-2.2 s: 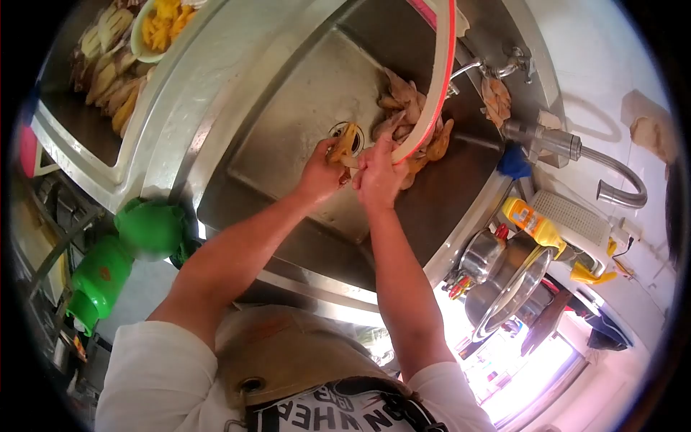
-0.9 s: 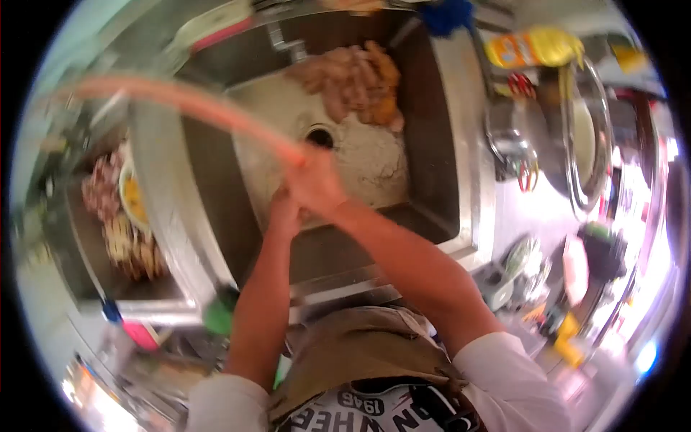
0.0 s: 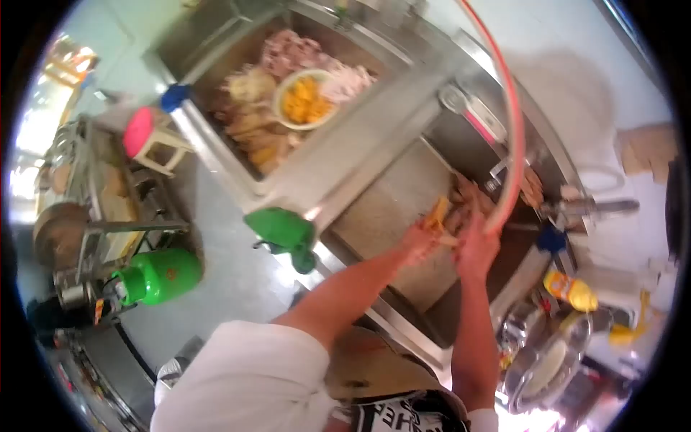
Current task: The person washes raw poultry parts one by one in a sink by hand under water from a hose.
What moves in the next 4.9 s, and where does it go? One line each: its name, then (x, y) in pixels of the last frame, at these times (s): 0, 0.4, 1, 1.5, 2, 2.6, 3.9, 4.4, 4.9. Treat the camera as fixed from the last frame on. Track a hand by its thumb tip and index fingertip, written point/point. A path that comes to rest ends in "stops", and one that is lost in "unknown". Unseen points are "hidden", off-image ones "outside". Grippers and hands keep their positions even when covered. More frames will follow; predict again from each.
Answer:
beige water hose with red stripe: (513, 108) (519, 157) (492, 101) (504, 147) (395, 150) (508, 168) (518, 153) (511, 159) (499, 156)
yellow-skinned poultry piece: (436, 216) (445, 231) (299, 146) (309, 116) hidden hidden hidden hidden hidden
left hand: (434, 231)/(433, 225) (445, 256)/(445, 244) (291, 161)/(287, 137) (325, 142)/(324, 145) (460, 223)/(453, 214) (447, 231)/(446, 231) (445, 230)/(442, 236) (443, 243)/(442, 241) (444, 242)/(445, 239)
right hand: (479, 211)/(467, 229) (483, 221)/(474, 237) (468, 216)/(463, 232) (488, 201)/(484, 215) (456, 237)/(463, 242) (484, 213)/(476, 225) (479, 213)/(471, 231) (474, 208)/(466, 226) (468, 213)/(460, 229)

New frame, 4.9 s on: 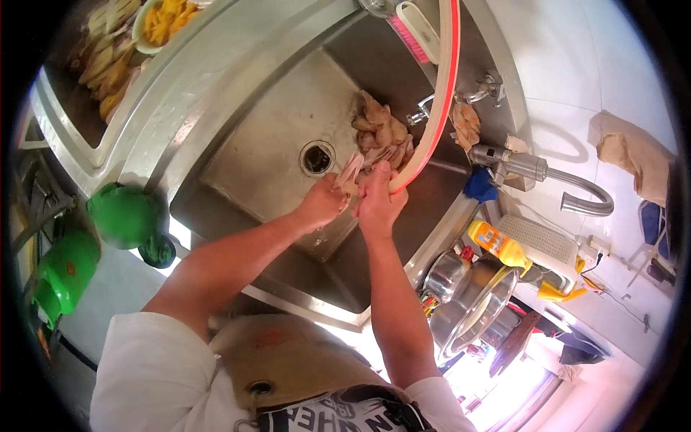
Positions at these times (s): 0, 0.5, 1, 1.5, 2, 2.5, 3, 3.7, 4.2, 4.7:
beige water hose with red stripe: (445, 86) (433, 82) (415, 85) (345, 48) (465, 83) (535, 73) outside (424, 39) (451, 63) (452, 69)
pale pink poultry piece: (349, 173) (345, 171) (341, 173) (352, 166) (325, 198) (349, 219) (130, 66) hidden hidden hidden
left hand: (347, 191)/(349, 186) (337, 188)/(335, 179) (334, 185)/(335, 173) (338, 184)/(335, 177) (328, 195)/(332, 193) (357, 208)/(366, 209) (119, 91)/(134, 67) (225, 340)/(278, 345) outside (501, 386)/(522, 367)
right hand: (386, 163)/(372, 184) (379, 162)/(365, 181) (368, 164)/(357, 181) (346, 173)/(346, 175) (416, 171)/(400, 193) (447, 202)/(432, 221) (404, 189)/(393, 206) (388, 201)/(377, 218) (403, 213)/(389, 227) (408, 204)/(395, 216)

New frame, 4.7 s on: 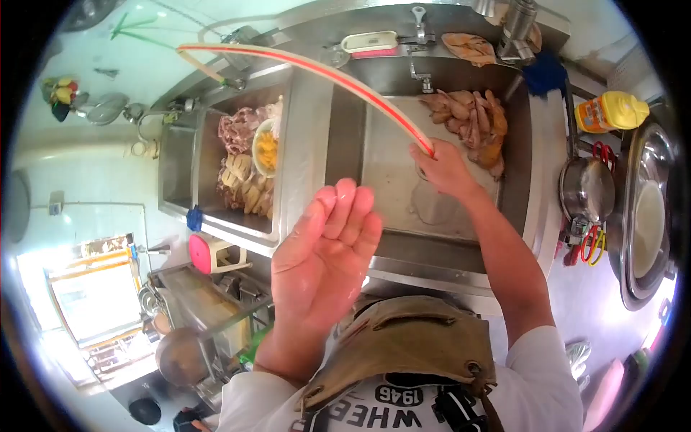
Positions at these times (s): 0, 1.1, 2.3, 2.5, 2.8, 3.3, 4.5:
beige water hose with red stripe: (335, 76) (329, 123) (347, 61) (359, 62) (356, 71) (357, 42) (363, 73)
pale pink poultry piece: hidden (409, 159) (408, 182) (408, 180) (390, 168) (391, 170) (392, 154)
left hand: (306, 210)/(324, 193) (412, 150)/(415, 146) (403, 172)/(405, 171) (397, 169)/(399, 168) (375, 164)/(382, 162) (392, 170)/(398, 170) (391, 158)/(403, 162)
right hand: (413, 149)/(423, 163) (406, 169)/(419, 173) (382, 146)/(391, 166) (393, 144)/(399, 161) (395, 143)/(402, 152) (390, 121)/(396, 138) (374, 133)/(384, 151)

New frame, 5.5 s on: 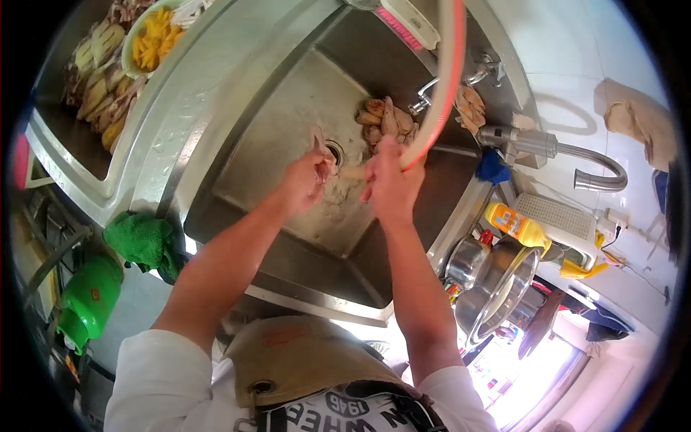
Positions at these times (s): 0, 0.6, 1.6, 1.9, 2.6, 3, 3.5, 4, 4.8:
beige water hose with red stripe: (450, 70) (429, 63) (423, 86) (436, 80) (374, 53) (453, 92) outside (430, 16) (382, 116)
pale pink poultry piece: (321, 153) (330, 159) (337, 160) (332, 159) (323, 165) (346, 168) (317, 166) (128, 98) hidden
left hand: (325, 167)/(328, 163) (328, 178)/(323, 180) (336, 179)/(326, 154) (337, 178)/(321, 152) (322, 182)/(324, 166) (345, 172)/(345, 169) (304, 187)/(302, 167) (115, 115)/(113, 111) (393, 172)/(389, 169)
right hand: (388, 138)/(379, 162) (373, 137)/(365, 159) (378, 145)/(366, 166) (380, 145)/(367, 167) (366, 149)/(358, 170) (412, 149)/(397, 168) (386, 165)/(376, 188) (407, 154)/(397, 174) (407, 188)/(414, 183)

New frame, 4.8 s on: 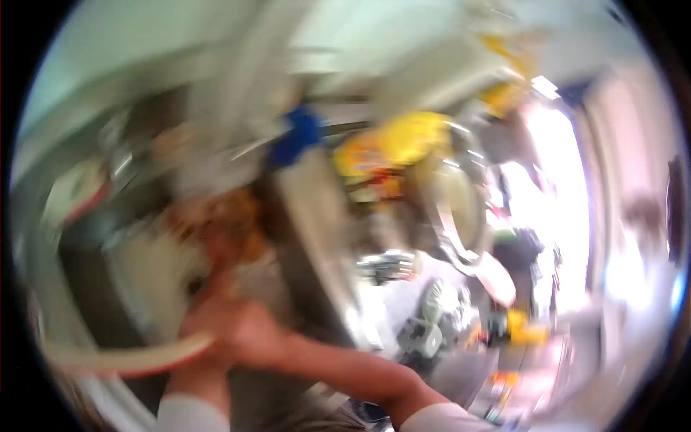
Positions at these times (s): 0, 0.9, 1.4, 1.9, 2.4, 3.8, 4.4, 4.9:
beige water hose with red stripe: (124, 362) hidden hidden outside hidden hidden hidden (75, 316)
pale pink poultry piece: hidden hidden hidden hidden hidden hidden (173, 406) (177, 368)
left hand: (247, 236)/(244, 235) (353, 283)/(344, 277) (398, 302)/(388, 295) (387, 361)/(380, 350) (357, 390)/(351, 376) (182, 378)/(178, 365) (191, 405)/(175, 397) (199, 377)/(186, 365)
right hand: (207, 339)/(206, 329) (180, 410)/(185, 397) outside outside outside outside outside (160, 389)/(186, 400)

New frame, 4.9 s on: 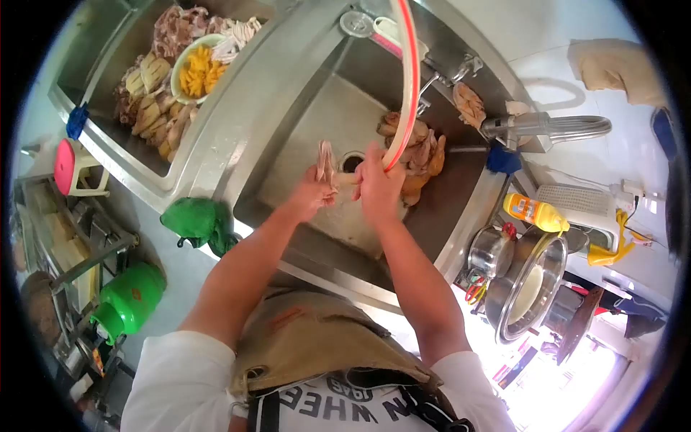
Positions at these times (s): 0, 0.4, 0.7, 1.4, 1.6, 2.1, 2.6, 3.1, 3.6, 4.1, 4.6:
beige water hose with red stripe: (411, 70) (392, 72) (388, 64) (390, 58) (397, 54) (389, 77) (390, 83) (385, 91) (412, 72) (391, 55) (409, 48)
pale pink poultry piece: (325, 167) (322, 170) (321, 169) (322, 170) (328, 169) (328, 169) (329, 175) (332, 179) (327, 173) stops
left hand: (332, 187)/(332, 174) (322, 186)/(328, 184) (323, 183)/(315, 166) (323, 184)/(315, 171) (327, 183)/(318, 172) (326, 187)/(316, 166) (325, 189)/(328, 169) (325, 191)/(331, 178) (324, 186)/(329, 173) stops
right hand: (370, 147)/(365, 171) (357, 140)/(350, 162) (349, 140)/(344, 163) (352, 142)/(347, 164) (356, 140)/(350, 162) (350, 145)/(344, 167) (355, 153)/(348, 174) (351, 154)/(345, 173) (365, 144)/(357, 167) (354, 152)/(344, 173) (369, 143)/(363, 164)

